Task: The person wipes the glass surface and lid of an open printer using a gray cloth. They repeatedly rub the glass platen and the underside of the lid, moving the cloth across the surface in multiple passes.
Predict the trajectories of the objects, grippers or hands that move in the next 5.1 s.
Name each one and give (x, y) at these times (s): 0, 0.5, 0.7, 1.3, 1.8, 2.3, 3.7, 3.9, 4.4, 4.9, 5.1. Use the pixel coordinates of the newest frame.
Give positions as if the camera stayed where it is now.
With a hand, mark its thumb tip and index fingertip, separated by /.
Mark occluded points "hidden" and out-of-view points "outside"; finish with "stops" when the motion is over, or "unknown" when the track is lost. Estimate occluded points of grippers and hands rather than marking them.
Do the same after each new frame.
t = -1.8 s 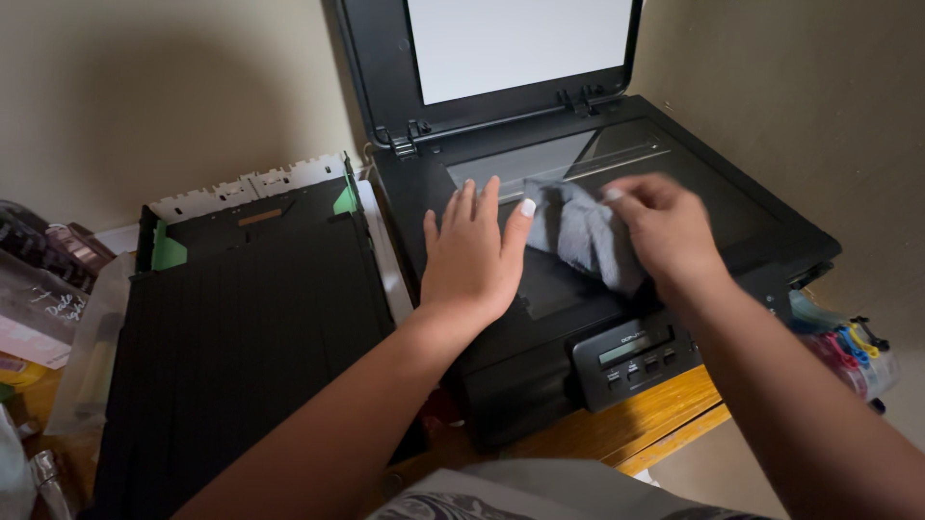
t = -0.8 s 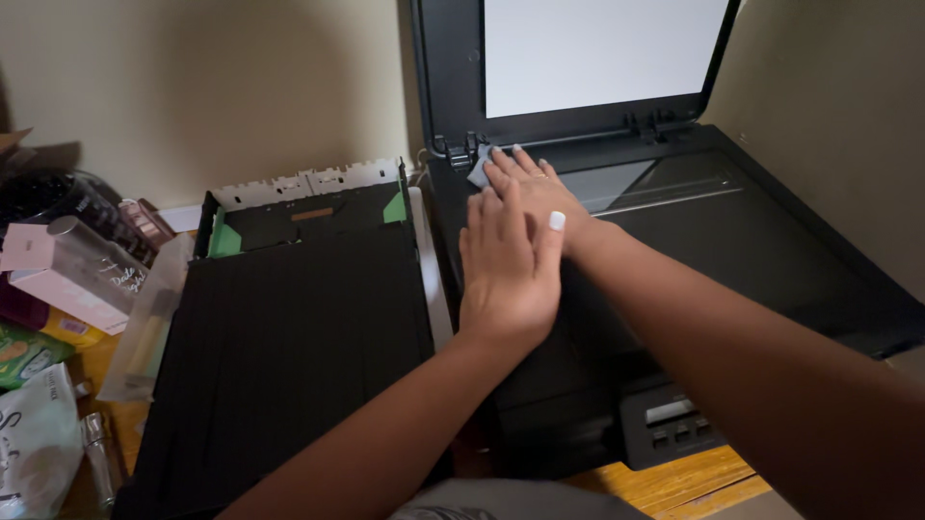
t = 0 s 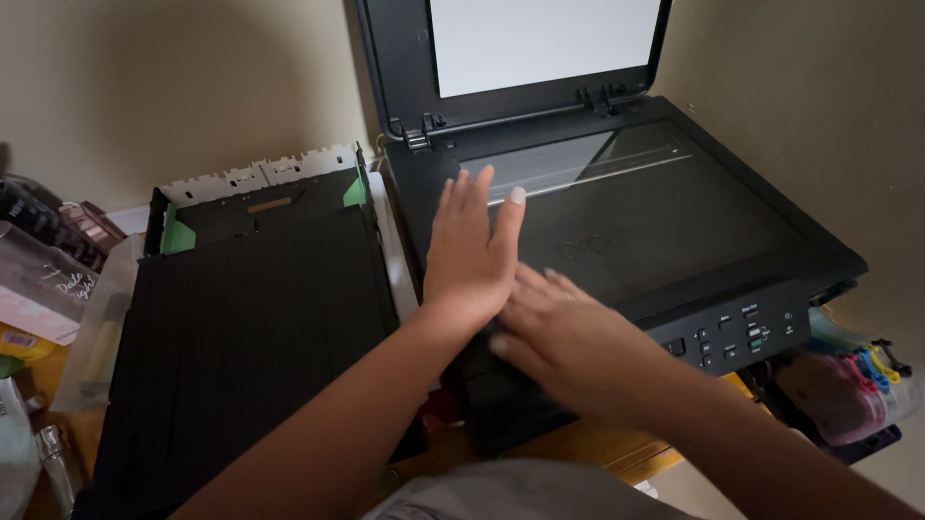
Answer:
gray cloth: (444, 158) (441, 166) (497, 143) (664, 129) (493, 181) (572, 251) (569, 315) (651, 295) (811, 243) (731, 205) (739, 171)
left hand: (516, 197)/(483, 170) (506, 194)/(465, 165) (514, 196)/(468, 163) (525, 203)/(479, 172) (515, 197)/(479, 171) (539, 247)/(512, 194) (567, 253)/(554, 227) (569, 263)/(555, 228) stops
right hand: (506, 349)/(488, 300) (460, 230)/(443, 180) (503, 173)/(501, 135) (640, 141)/(664, 126) (490, 248)/(482, 195) (575, 309)/(583, 252) (572, 388)/(577, 319) (643, 369)/(665, 303) (805, 281)/(819, 247) (731, 228)/(743, 221) (701, 186)/(745, 172)

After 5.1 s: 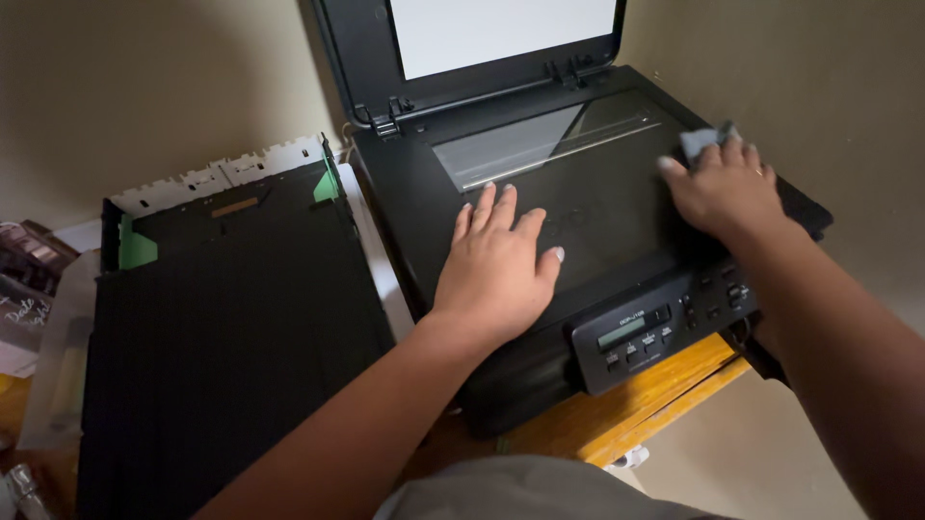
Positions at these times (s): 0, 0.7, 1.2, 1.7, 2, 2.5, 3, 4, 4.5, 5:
gray cloth: (705, 142) (597, 78) (517, 132) (566, 203) (597, 229) (535, 245) (414, 129) (489, 263) (506, 241) (457, 132)
left hand: (553, 252)/(537, 210) (556, 226)/(526, 167) (528, 200)/(505, 150) (559, 196)/(527, 169) (548, 177)/(544, 169) (480, 199)/(476, 151) (457, 178)/(430, 131) (607, 332)/(511, 267) (523, 276)/(473, 219) (459, 158)/(421, 122)
right hand: (671, 159)/(711, 142) (582, 88)/(605, 75) (519, 183)/(512, 144) (570, 198)/(567, 190) (611, 209)/(596, 201) (559, 253)/(535, 212) (449, 201)/(429, 151) (541, 364)/(495, 318) (555, 280)/(523, 254) (483, 171)/(460, 136)

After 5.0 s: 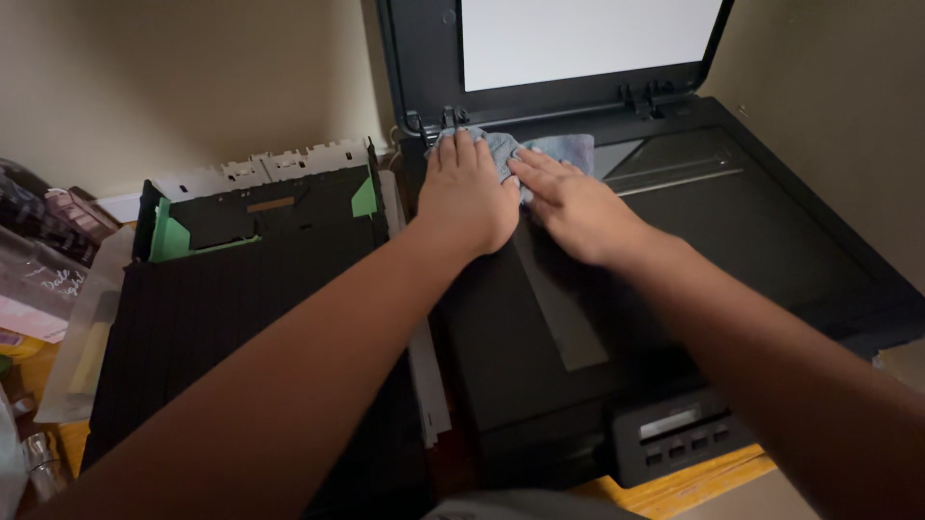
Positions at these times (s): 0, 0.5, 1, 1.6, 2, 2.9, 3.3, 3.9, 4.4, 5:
gray cloth: (512, 156) (535, 212) (613, 348) (525, 213) (486, 142) (601, 294) (618, 174) (636, 198) (638, 300) (715, 211)
left hand: (509, 184)/(473, 139) (537, 255)/(504, 198) (655, 473)/(596, 354) (531, 258)/(504, 206) (493, 186)/(471, 139) (596, 378)/(581, 298) (608, 224)/(602, 173) (617, 255)/(616, 201) (625, 389)/(619, 331) (691, 262)/(705, 216)
right hand: (534, 205)/(514, 162) (568, 269)/(539, 221) (657, 424)/(618, 353) (544, 257)/(529, 207) (506, 176)/(494, 134) (617, 366)/(603, 306) (622, 227)/(619, 187) (636, 261)/(633, 224) (648, 381)/(655, 316) (700, 275)/(706, 235)

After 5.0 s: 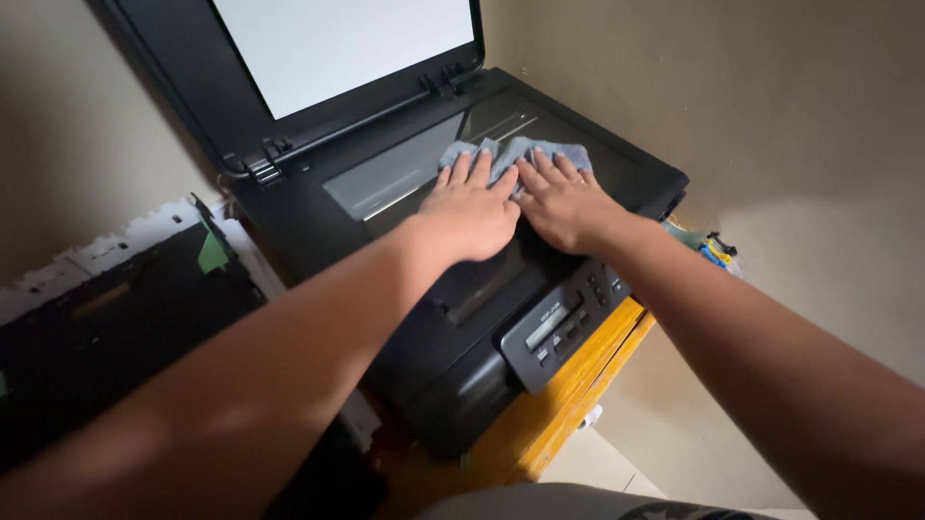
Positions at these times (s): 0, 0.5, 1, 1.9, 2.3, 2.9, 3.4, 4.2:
gray cloth: (513, 159) (515, 148) (514, 226) (588, 144) (569, 136) (510, 242) (541, 268) (628, 173)
left hand: (509, 203)/(509, 165) (507, 189)/(506, 152) (511, 283)/(491, 251) (580, 180)/(582, 149) (559, 172)/(548, 140) (489, 309)/(484, 257) (532, 344)/(516, 278) (646, 206)/(616, 178)
right hand: (523, 211)/(518, 180) (521, 189)/(526, 152) (541, 280)/(545, 236) (588, 187)/(594, 161) (568, 175)/(588, 140) (503, 311)/(530, 254) (516, 375)/(556, 285) (639, 218)/(655, 178)

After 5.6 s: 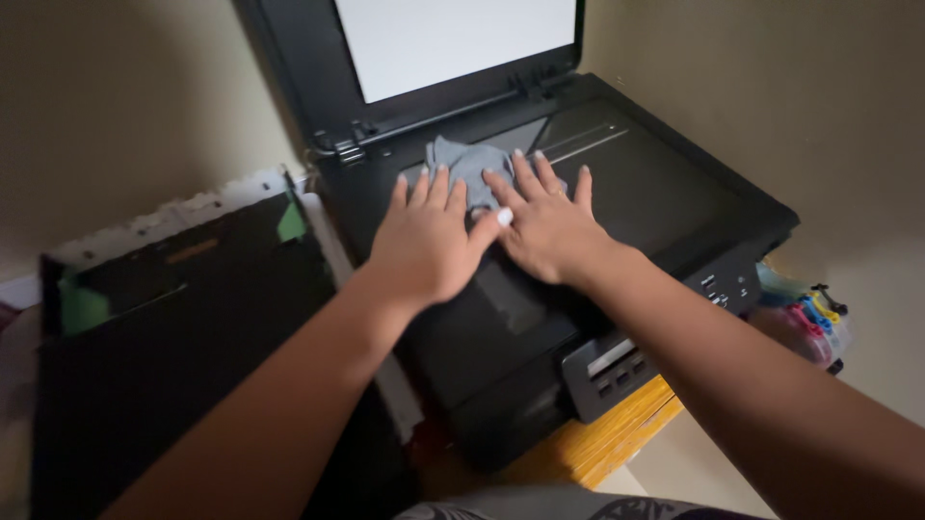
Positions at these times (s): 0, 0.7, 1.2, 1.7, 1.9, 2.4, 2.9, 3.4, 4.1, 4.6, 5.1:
gray cloth: (474, 169) (485, 304) (477, 289) (455, 250) (445, 200) (444, 173) (505, 288) (474, 173) (474, 121) (515, 191) (522, 240)
left hand: (500, 218)/(457, 180) (548, 408)/(466, 321) (527, 380)/(462, 291) (505, 331)/(445, 255) (484, 269)/(437, 206) (483, 226)/(430, 173) (562, 393)/(494, 301) (507, 224)/(463, 177) (503, 150)/(464, 118) (563, 283)/(502, 215) (587, 338)/(528, 264)
right hand: (491, 222)/(492, 172) (523, 393)/(493, 327) (520, 377)/(474, 312) (500, 319)/(464, 272) (478, 263)/(456, 220) (468, 221)/(462, 174) (545, 367)/(524, 293) (494, 225)/(488, 174) (491, 159)/(489, 114) (545, 278)/(547, 215) (574, 307)/(568, 264)

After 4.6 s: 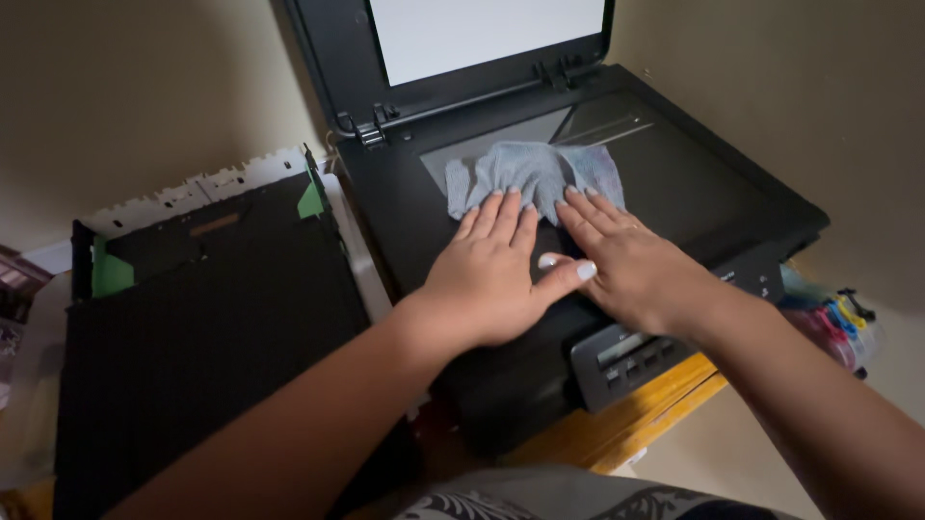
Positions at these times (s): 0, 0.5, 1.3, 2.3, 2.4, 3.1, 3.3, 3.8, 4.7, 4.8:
gray cloth: (536, 178) (541, 223) (546, 115) (578, 219) (582, 238) (604, 147) (590, 116) (585, 66) (604, 171) (609, 190)
left hand: (579, 269)/(522, 202) (601, 320)/(546, 248) (586, 140)/(551, 116) (629, 295)/(569, 216) (635, 318)/(572, 236) (644, 179)/(603, 146) (630, 142)/(592, 117) (613, 91)/(591, 68) (635, 253)/(581, 188) (638, 278)/(581, 216)
right hand: (561, 265)/(566, 204) (589, 292)/(586, 250) (566, 147)/(572, 111) (597, 269)/(603, 218) (600, 296)/(597, 242) (620, 209)/(602, 167) (611, 171)/(602, 124) (600, 103)/(598, 67) (622, 256)/(631, 200) (632, 276)/(635, 219)

